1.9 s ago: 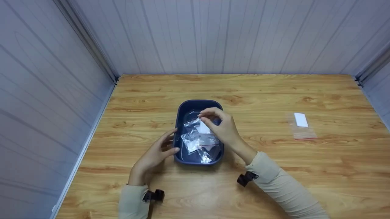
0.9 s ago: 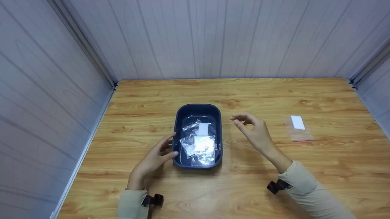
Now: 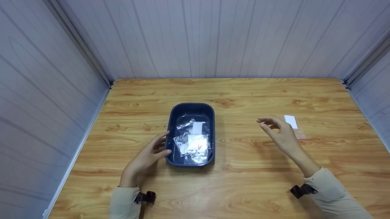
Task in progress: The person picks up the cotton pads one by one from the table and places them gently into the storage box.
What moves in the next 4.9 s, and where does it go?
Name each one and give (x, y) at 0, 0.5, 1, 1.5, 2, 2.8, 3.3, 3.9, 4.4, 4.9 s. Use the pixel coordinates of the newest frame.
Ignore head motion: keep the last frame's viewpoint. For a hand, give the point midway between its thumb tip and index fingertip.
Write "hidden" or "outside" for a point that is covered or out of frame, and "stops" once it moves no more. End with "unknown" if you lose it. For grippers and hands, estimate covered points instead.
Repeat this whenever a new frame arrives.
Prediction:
right hand: (257, 120) (270, 123) (284, 122) (290, 125) (294, 130) (297, 131) (294, 132) (293, 131) (293, 129) (292, 128)

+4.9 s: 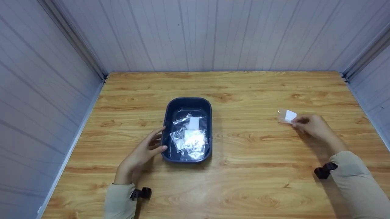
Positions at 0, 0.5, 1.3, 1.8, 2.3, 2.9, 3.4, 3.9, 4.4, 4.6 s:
white cotton pad in clear zip bag: (288, 117) (287, 114) (282, 119) (276, 122) (267, 126) (255, 131) (243, 131) (228, 131) (213, 126) (210, 125)
right hand: (290, 122) (292, 118) (289, 115) (282, 118) (274, 124) (262, 129) (253, 129) (239, 129) (226, 126) (222, 125)

